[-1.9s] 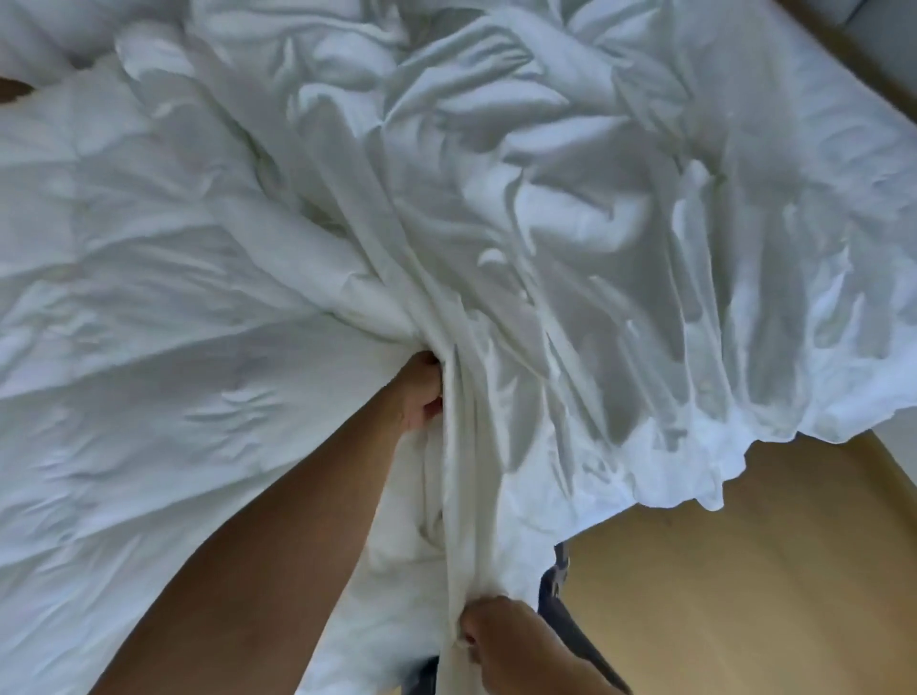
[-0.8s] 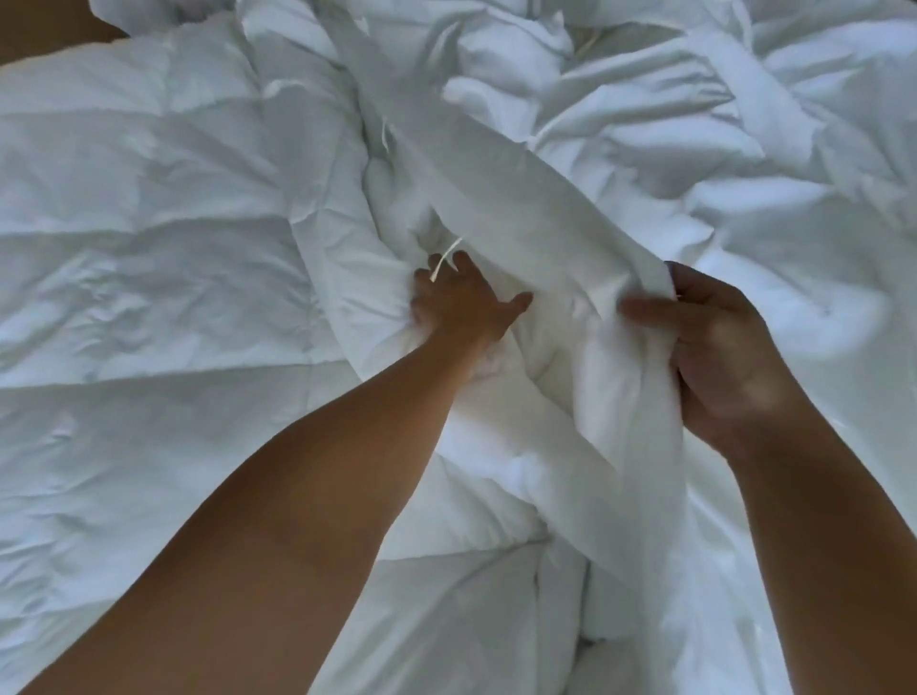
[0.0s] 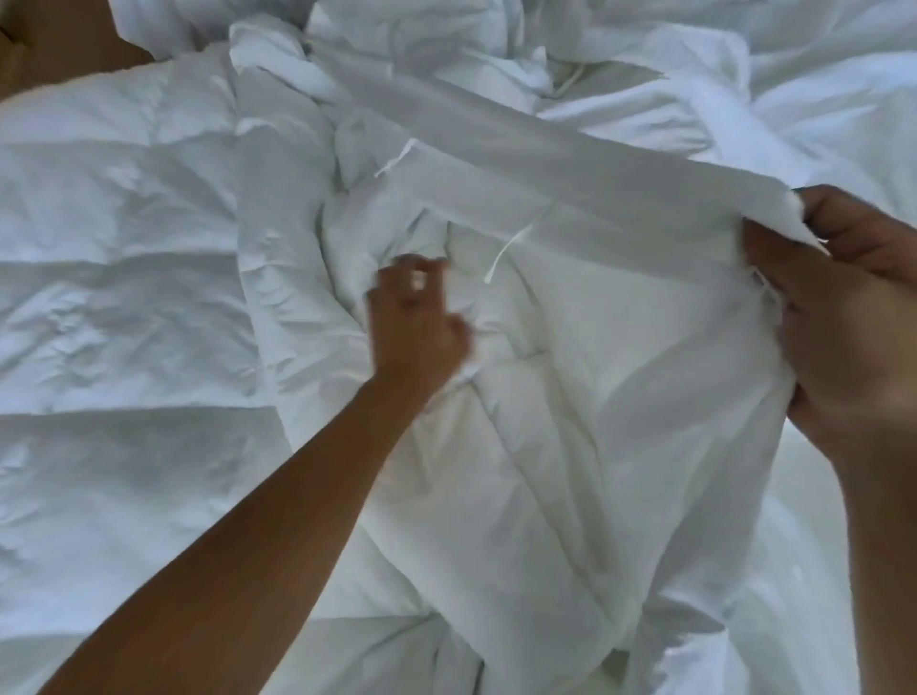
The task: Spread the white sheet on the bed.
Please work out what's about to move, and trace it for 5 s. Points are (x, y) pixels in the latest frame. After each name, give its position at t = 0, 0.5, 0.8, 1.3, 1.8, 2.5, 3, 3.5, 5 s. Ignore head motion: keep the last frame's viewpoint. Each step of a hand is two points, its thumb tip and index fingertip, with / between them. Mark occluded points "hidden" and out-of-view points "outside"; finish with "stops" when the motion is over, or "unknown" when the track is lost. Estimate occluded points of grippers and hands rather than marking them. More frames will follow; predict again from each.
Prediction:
white duvet cover sheet: (659, 244) (643, 190) (633, 154) (536, 365) (546, 471) (491, 597) outside (360, 688) (430, 653)
white quilted duvet: (244, 358) (177, 365) (140, 369) (86, 375) outside outside outside (4, 673) outside

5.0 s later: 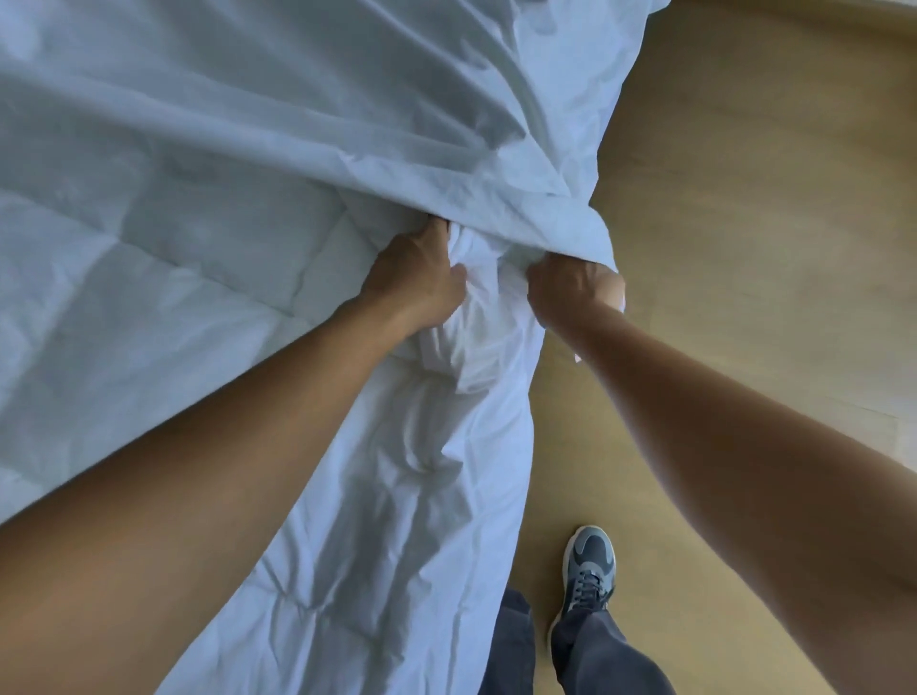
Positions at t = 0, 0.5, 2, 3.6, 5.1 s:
white duvet cover sheet: (372, 100) (398, 142) (297, 230) (384, 181) (405, 292)
white quilted duvet: (244, 358) (227, 371) (56, 641) hidden (199, 606)
left hand: (465, 262)/(441, 224) (443, 219)/(404, 180) (415, 506)/(396, 502) unknown
right hand: (548, 280)/(548, 277) (523, 460)/(506, 442) (472, 539)/(468, 509) (596, 424)/(585, 369) (479, 558)/(467, 557)

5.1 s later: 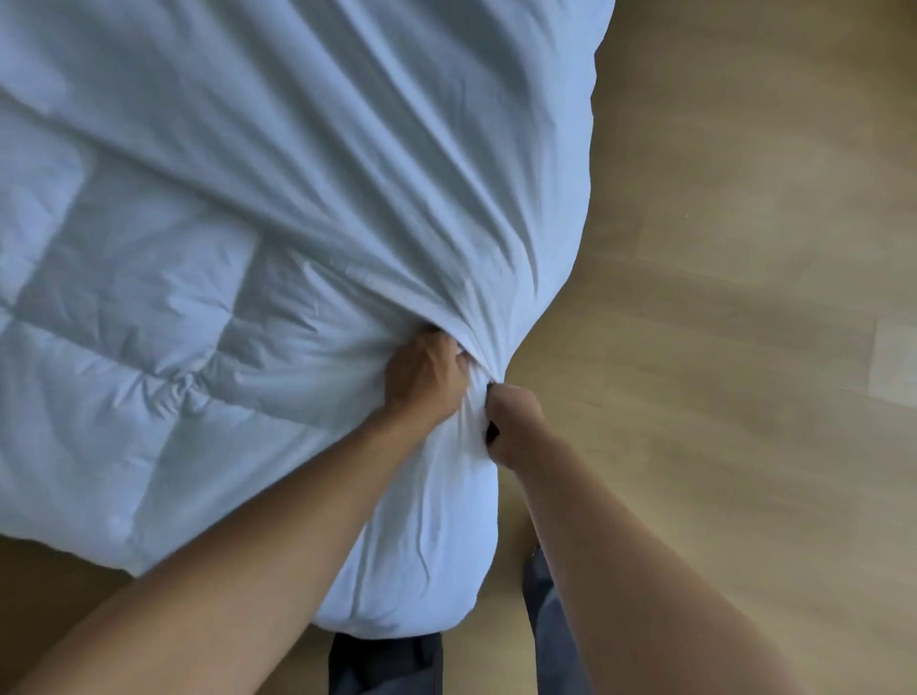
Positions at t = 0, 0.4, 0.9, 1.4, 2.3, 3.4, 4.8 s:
white duvet cover sheet: (401, 136) (376, 146) (272, 36) (200, 27) (83, 97) outside outside
white quilted duvet: (229, 387) (205, 406) outside outside outside outside outside
left hand: (452, 348)/(444, 351) (443, 385)/(405, 369) (308, 201)/(335, 223) (154, 189)/(188, 203) (11, 301)/(44, 318) outside outside
right hand: (479, 397)/(469, 400) (474, 407)/(468, 408) (470, 385)/(497, 332) (378, 456)/(364, 431) (17, 353)/(25, 320) outside outside

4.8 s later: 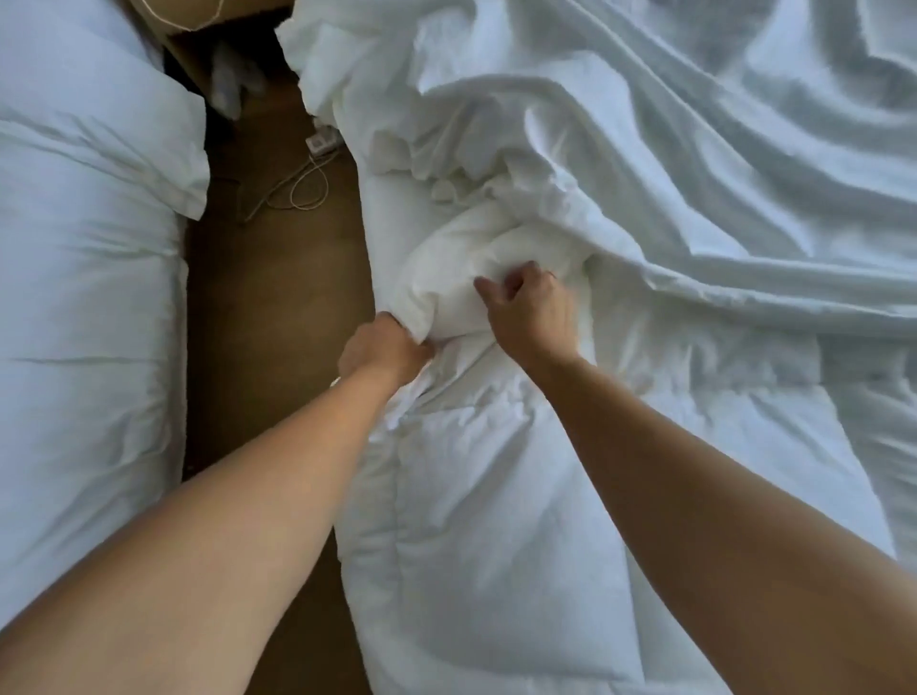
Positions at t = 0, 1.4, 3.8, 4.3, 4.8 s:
white duvet cover sheet: (630, 143) outside outside outside outside
white quilted duvet: (530, 487) (587, 399) hidden hidden (531, 369)
left hand: (441, 338)/(400, 336) (427, 135)/(414, 189) (408, 64)/(401, 81) (350, 53)/(357, 82) (424, 103)/(399, 132)
right hand: (486, 275)/(512, 283) (532, 143)/(548, 145) unknown

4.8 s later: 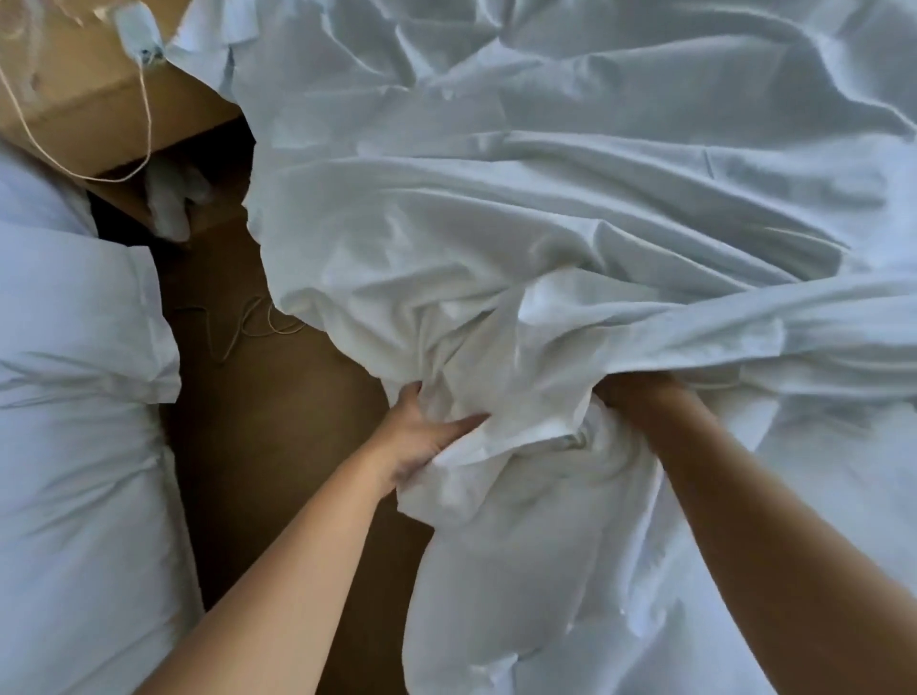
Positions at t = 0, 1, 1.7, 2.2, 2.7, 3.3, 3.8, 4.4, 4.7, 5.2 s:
white duvet cover sheet: (559, 215) (593, 247) (559, 265) (561, 290) (520, 302) (566, 334) (567, 382) (598, 418) (568, 478) (571, 449)
white quilted duvet: (616, 559) (800, 659) (722, 681) (710, 671) (667, 637) (687, 684) outside outside outside outside
left hand: (495, 403)/(438, 372) (547, 448)/(547, 442) (530, 414)/(534, 398) (497, 447)/(478, 442) (494, 435)/(484, 439) (492, 466)/(482, 460) (491, 547)/(501, 565) (490, 580)/(497, 582) (492, 607)/(497, 646) (492, 558)/(495, 556)
right hand: (575, 362)/(587, 337) (556, 457)/(575, 434) (588, 455)/(553, 408) (518, 430)/(551, 381) (543, 350)/(565, 321) (503, 451)/(512, 439) (529, 456)/(529, 475) (546, 542)/(566, 499) (510, 536)/(531, 488) (524, 618)/(555, 575)

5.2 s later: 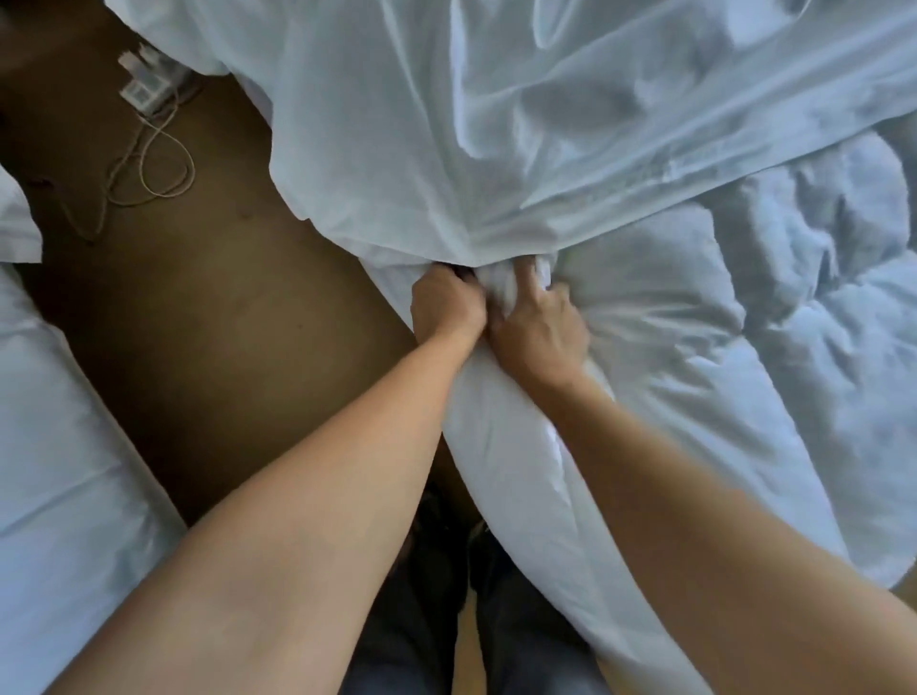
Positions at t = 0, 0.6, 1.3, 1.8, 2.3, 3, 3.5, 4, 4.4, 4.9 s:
white duvet cover sheet: (516, 115) (534, 131) (542, 94) (522, 108) (536, 103) (523, 95) (567, 132) (552, 125) (540, 36) outside
white quilted duvet: (688, 373) (685, 401) (707, 349) (671, 390) (688, 407) (666, 406) (729, 406) (697, 444) (760, 382) (760, 382)
left hand: (453, 266)/(456, 277) (505, 268)/(469, 268) (457, 225)/(434, 213) (491, 304)/(504, 314) (474, 324)/(484, 322) (453, 274)/(459, 271) (454, 299)/(454, 312) (467, 337)/(466, 351) (489, 373)/(486, 360) (407, 315)/(391, 364)
right hand: (493, 299)/(517, 258) (509, 275)/(505, 256) (501, 254)/(510, 217) (531, 178)/(533, 137) (509, 261)/(501, 234) (468, 222)/(467, 237) (480, 279)/(494, 292) (490, 302)/(478, 280) (556, 311)/(543, 309) (474, 201)/(484, 174)

